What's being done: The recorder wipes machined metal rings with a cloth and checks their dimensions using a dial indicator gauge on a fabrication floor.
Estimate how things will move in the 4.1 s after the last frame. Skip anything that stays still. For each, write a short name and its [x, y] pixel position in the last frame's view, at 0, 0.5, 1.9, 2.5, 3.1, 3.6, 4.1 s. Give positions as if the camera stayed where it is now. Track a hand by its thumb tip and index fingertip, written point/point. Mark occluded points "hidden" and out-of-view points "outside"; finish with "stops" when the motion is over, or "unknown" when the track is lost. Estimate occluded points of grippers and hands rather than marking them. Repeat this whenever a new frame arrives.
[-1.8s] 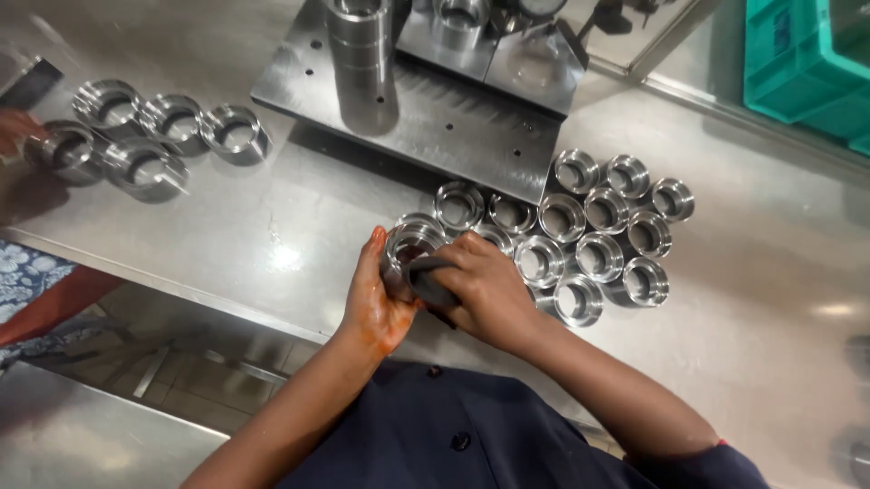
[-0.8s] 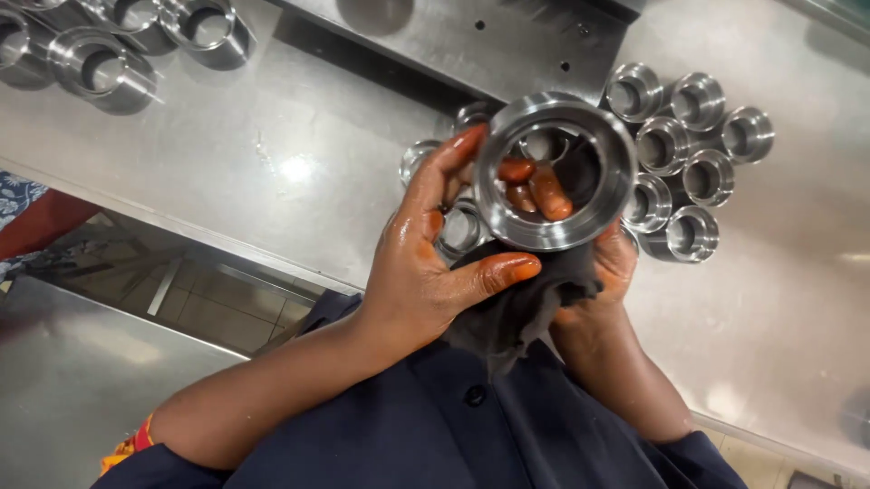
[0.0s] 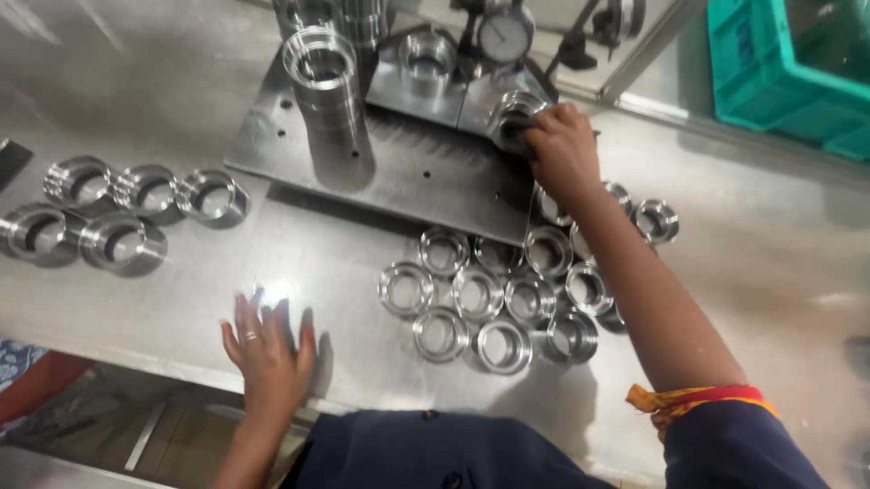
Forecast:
dark cloth: [523, 133] [510, 87] [655, 262] [712, 345] stops
machined metal ring: [518, 117] [512, 85] [693, 253] [678, 252] [678, 252] [712, 182] hidden
bunch of metal rings: [642, 251] [642, 251] [642, 251] [642, 251] [647, 258] [675, 173] hidden
left hand: [309, 326]/[281, 302] [309, 336]/[296, 313] [322, 341]/[319, 320] [352, 313]/[346, 295] [521, 207]/[512, 170] [518, 194]/[512, 163] [517, 188]/[512, 161]
right hand: [533, 153]/[526, 138] [502, 108]/[531, 96] [679, 258]/[681, 247] [739, 304]/[764, 298] [651, 286]/[620, 260] [661, 202]/[651, 178] [692, 52]/[690, 57]

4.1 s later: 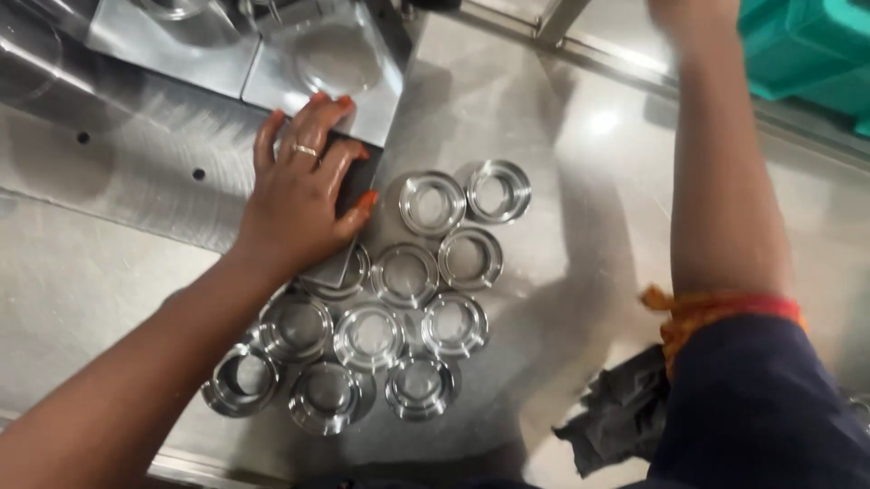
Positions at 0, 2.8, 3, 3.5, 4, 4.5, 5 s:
bunch of metal rings: [393, 360] [361, 394] [450, 331] [657, 84] hidden hidden hidden
bunch of metal rings: [302, 302] [302, 302] [302, 302] [302, 302] [302, 302] [250, 296] [293, 320]
right hand: outside/[666, 3] [397, 422]/[339, 400] [471, 373]/[423, 344] [642, 88]/[637, 52] unknown

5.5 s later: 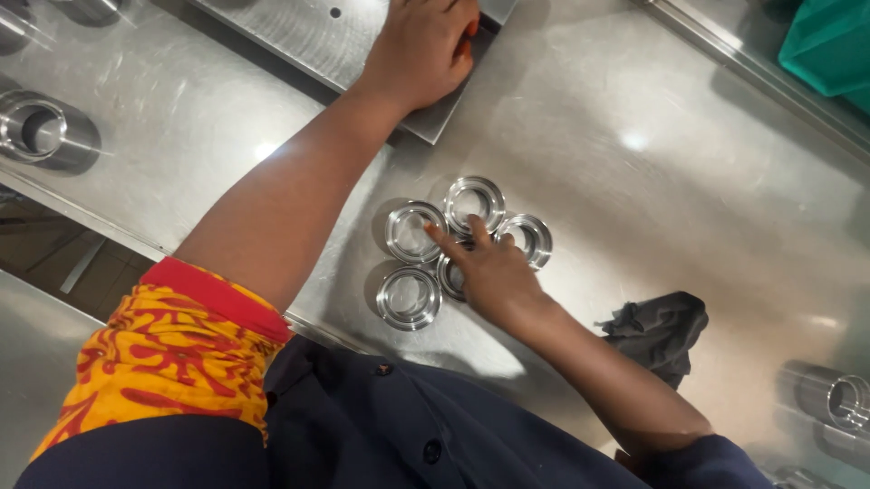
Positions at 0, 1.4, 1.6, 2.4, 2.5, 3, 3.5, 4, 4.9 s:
dark cloth: [659, 333] [659, 333] [659, 333] [659, 333] [659, 333] [675, 330] [554, 288] [374, 279] [192, 136]
bunch of metal rings: [468, 234] outside hidden hidden hidden hidden hidden hidden hidden
machined metal ring: [408, 297] [408, 297] [408, 297] [766, 4] outside outside outside hidden hidden
left hand: [466, 49]/[466, 31] [483, 20]/[488, 2] [479, 10]/outside [478, 33]/[482, 16] [478, 33]/[482, 15] [479, 42]/[485, 19] [468, 234]/[467, 194] [374, 231]/[434, 238] [107, 82]/[50, 19]

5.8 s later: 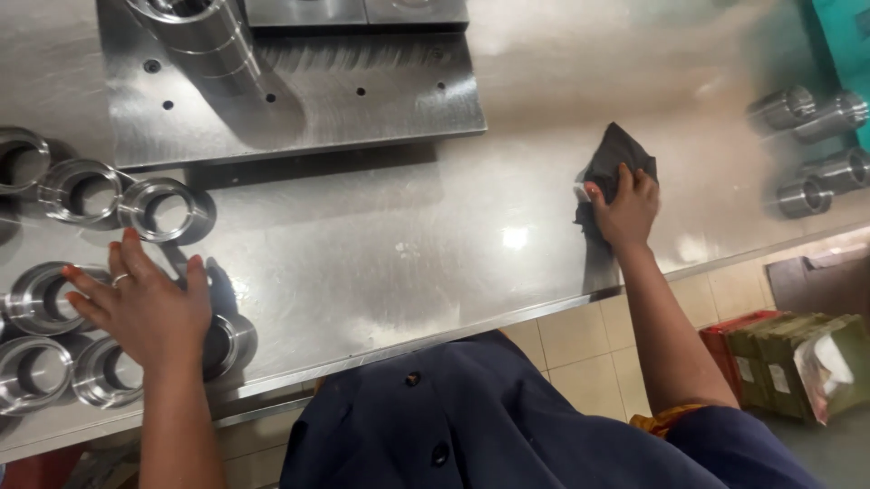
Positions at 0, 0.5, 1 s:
dark cloth: [616, 170] [507, 242] [596, 244]
left hand: [196, 262]/[128, 240] [193, 275]/[123, 257] [248, 263]/[195, 244]
right hand: [600, 180]/[631, 165] [481, 222]/[486, 213] [563, 217]/[569, 210]

